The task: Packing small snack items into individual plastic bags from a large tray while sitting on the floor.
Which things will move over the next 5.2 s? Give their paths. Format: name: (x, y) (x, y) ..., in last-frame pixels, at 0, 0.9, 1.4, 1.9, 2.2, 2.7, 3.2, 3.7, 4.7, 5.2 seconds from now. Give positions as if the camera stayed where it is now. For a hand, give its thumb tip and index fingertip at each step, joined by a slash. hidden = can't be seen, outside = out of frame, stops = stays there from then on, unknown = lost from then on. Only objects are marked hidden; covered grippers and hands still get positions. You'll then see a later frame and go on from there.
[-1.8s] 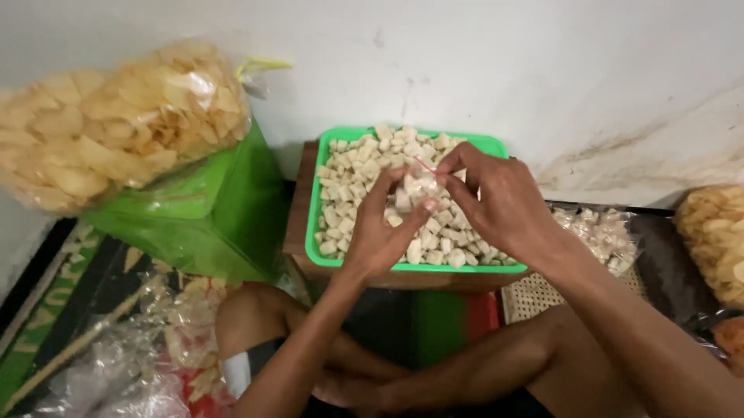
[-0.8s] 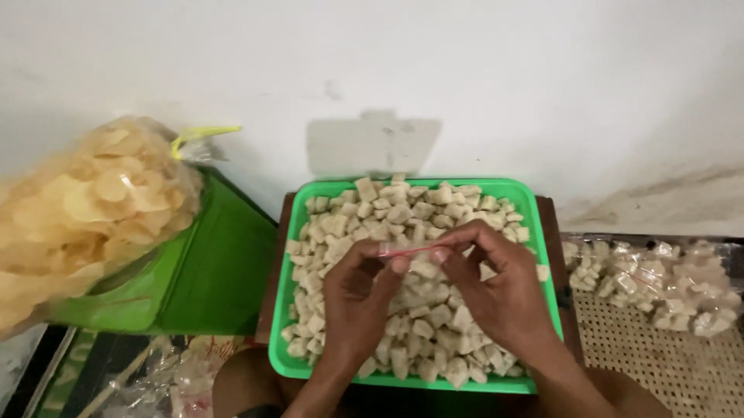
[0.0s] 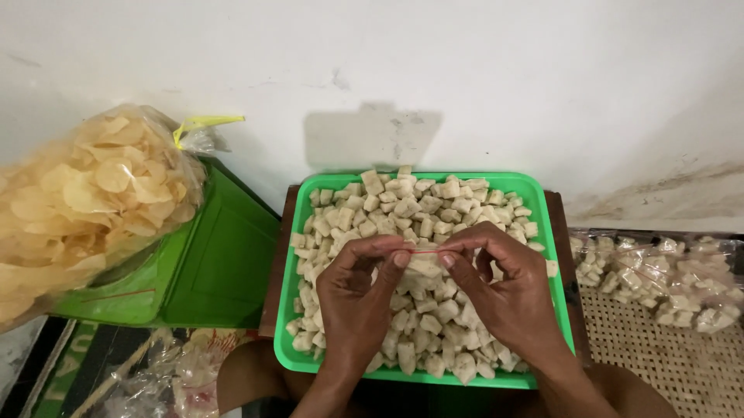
small clear zip bag with red strip: (423, 262) (420, 272) (420, 278) (414, 272) (416, 276) (419, 278) (413, 285) (409, 283) (410, 286) (418, 292)
left hand: (405, 256)/(400, 243) (406, 269)/(395, 244) (407, 272)/(395, 257) (393, 264)/(384, 251) (391, 269)/(390, 257) (410, 274)/(403, 246) (404, 278)/(404, 274) (387, 273)/(382, 272) (392, 279)/(394, 272) (403, 284)/(402, 278)
right hand: (442, 255)/(440, 250) (432, 268)/(426, 262) (430, 273)/(425, 263) (436, 264)/(431, 260) (440, 262)/(431, 261) (433, 273)/(428, 265) (427, 281)/(423, 271) (434, 271)/(431, 265) (430, 278)/(425, 267) (430, 281)/(429, 279)

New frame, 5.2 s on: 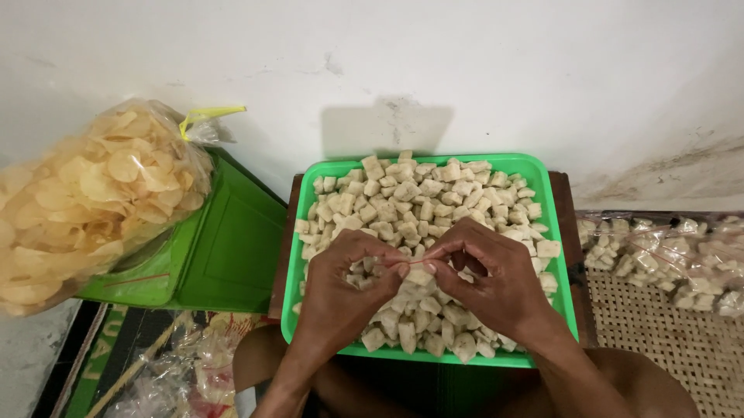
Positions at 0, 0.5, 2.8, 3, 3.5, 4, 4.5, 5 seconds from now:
left hand: (401, 265)/(400, 259) (407, 267)/(405, 258) (216, 251)/(233, 256) (288, 283)/(269, 265) (320, 282)/(307, 265) (306, 348)/(302, 334) (322, 365)/(318, 350) (342, 351)/(341, 345)
right hand: (428, 262)/(427, 260) (423, 266)/(418, 257) (678, 255)/(676, 245) (615, 231)/(609, 223) (420, 269)/(418, 246) (289, 311)/(289, 303) (174, 402)/(175, 396) (222, 366)/(221, 361)

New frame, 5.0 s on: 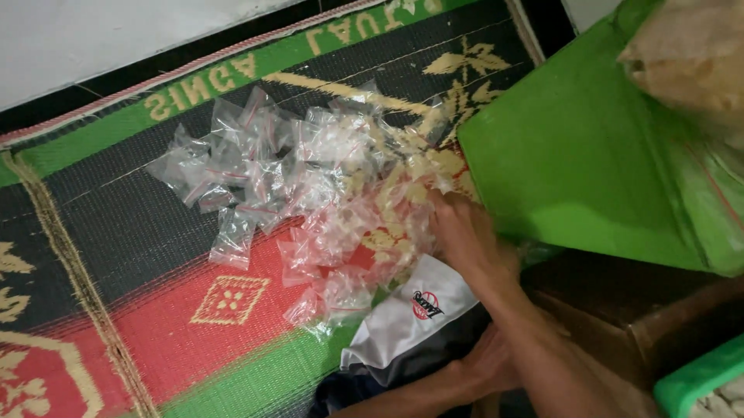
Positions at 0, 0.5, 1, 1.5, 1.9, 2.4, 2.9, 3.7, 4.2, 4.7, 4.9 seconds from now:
small clear zip bag with red strip: hidden (445, 217) (507, 231) (523, 244) (523, 243) (472, 231) (549, 288) outside outside outside outside
heap of empty clear zip bags: (308, 200) (308, 200) (311, 193) (291, 187) (293, 187) (299, 195) outside stops
left hand: (545, 351)/(540, 339) (511, 345)/(511, 330) (448, 268)/(454, 261) (450, 250)/(460, 239) (451, 260)/(462, 255) (429, 242)/(428, 213) (535, 309)/(530, 289) outside outside outside outside
right hand: (433, 213)/(434, 206) (464, 222)/(465, 216) (531, 248)/(530, 244) (558, 263)/(556, 261) (550, 261)/(551, 260) (493, 245)/(493, 240) (580, 306)/(572, 304) outside outside outside outside

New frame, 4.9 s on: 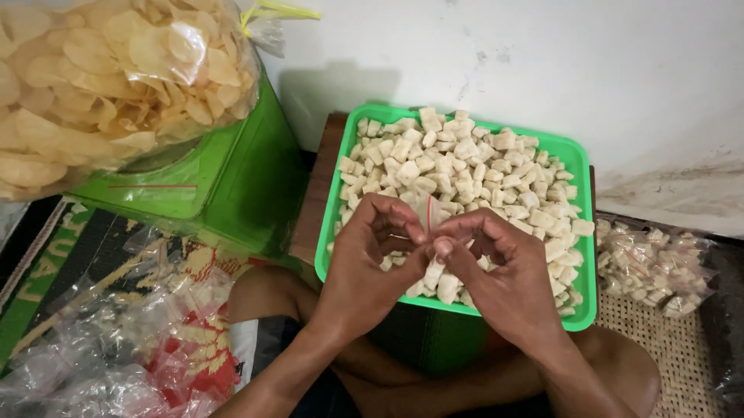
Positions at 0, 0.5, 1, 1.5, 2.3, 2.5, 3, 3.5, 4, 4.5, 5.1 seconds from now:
small clear zip bag with red strip: (425, 216) (425, 235) (424, 254) (422, 247) (441, 218) (441, 218) (436, 222) (435, 208) (434, 215) (437, 213) (441, 218)
left hand: (434, 244)/(414, 227) (435, 262)/(424, 193) (452, 286)/(441, 205) (441, 275)/(429, 202) (432, 233)/(428, 231) (430, 237)/(425, 239) (420, 238)/(420, 240) (439, 248)/(434, 235) (432, 246)/(428, 243) stops
right hand: (441, 237)/(438, 243) (449, 238)/(444, 251) (451, 243)/(450, 252) (454, 245)/(443, 253) (448, 237)/(444, 238) (446, 240)/(443, 243) (450, 241)/(447, 244) (444, 243)/(445, 226) (444, 244)/(441, 237) (450, 242)/(447, 237) (447, 246)/(446, 244)

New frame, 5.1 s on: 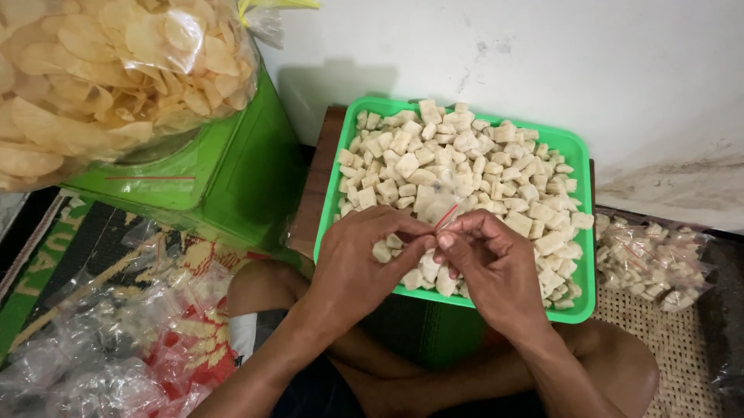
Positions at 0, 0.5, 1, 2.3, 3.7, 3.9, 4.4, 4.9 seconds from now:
small clear zip bag with red strip: (438, 209) (439, 213) (442, 206) (440, 205) (444, 236) (442, 236) (440, 241) (425, 216)
left hand: (431, 239)/(431, 233) (428, 235)/(424, 238) (433, 241)/(431, 234) (438, 237)/(434, 235) (461, 274)/(458, 185) (458, 261)/(459, 192) (445, 267)/(454, 214) (432, 229)/(437, 204)
right hand: (444, 238)/(444, 236) (445, 237)/(442, 237) (453, 235)/(452, 231) (440, 239)/(450, 225) (475, 226)/(484, 219) (469, 226)/(479, 223) (466, 252)/(435, 230) (492, 225)/(457, 204)

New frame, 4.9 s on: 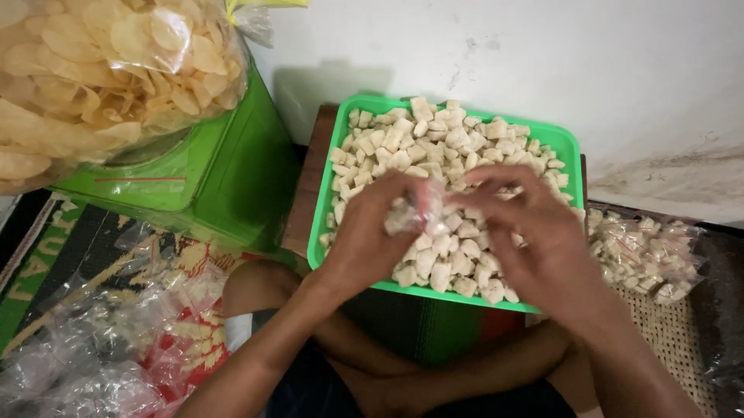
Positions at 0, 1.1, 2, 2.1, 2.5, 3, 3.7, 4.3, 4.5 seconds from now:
small clear zip bag with red strip: (418, 210) (401, 164) (419, 171) (417, 167) (428, 162) (384, 146) (402, 160) (405, 164) (410, 161)
pale snack cube: hidden (448, 162) (420, 174) (413, 178) (416, 181) hidden hidden hidden hidden
pale snack cube: hidden hidden hidden hidden hidden hidden (462, 128) (410, 168) hidden
left hand: (426, 223)/(430, 198) (429, 173)/(415, 132) (440, 182)/(436, 139) (441, 176)/(436, 138) (442, 177)/(429, 133) (415, 162)/(392, 126) (419, 178)/(410, 132) (430, 173)/(422, 135) (423, 175)/(422, 130)
right hand: (484, 219)/(450, 197) (454, 176)/(455, 159) (434, 172)/(436, 164) (433, 174)/(433, 158) (425, 183)/(426, 144) (488, 110)/(479, 95) (461, 138)/(485, 113) (418, 174)/(412, 144) (413, 184)/(411, 147)

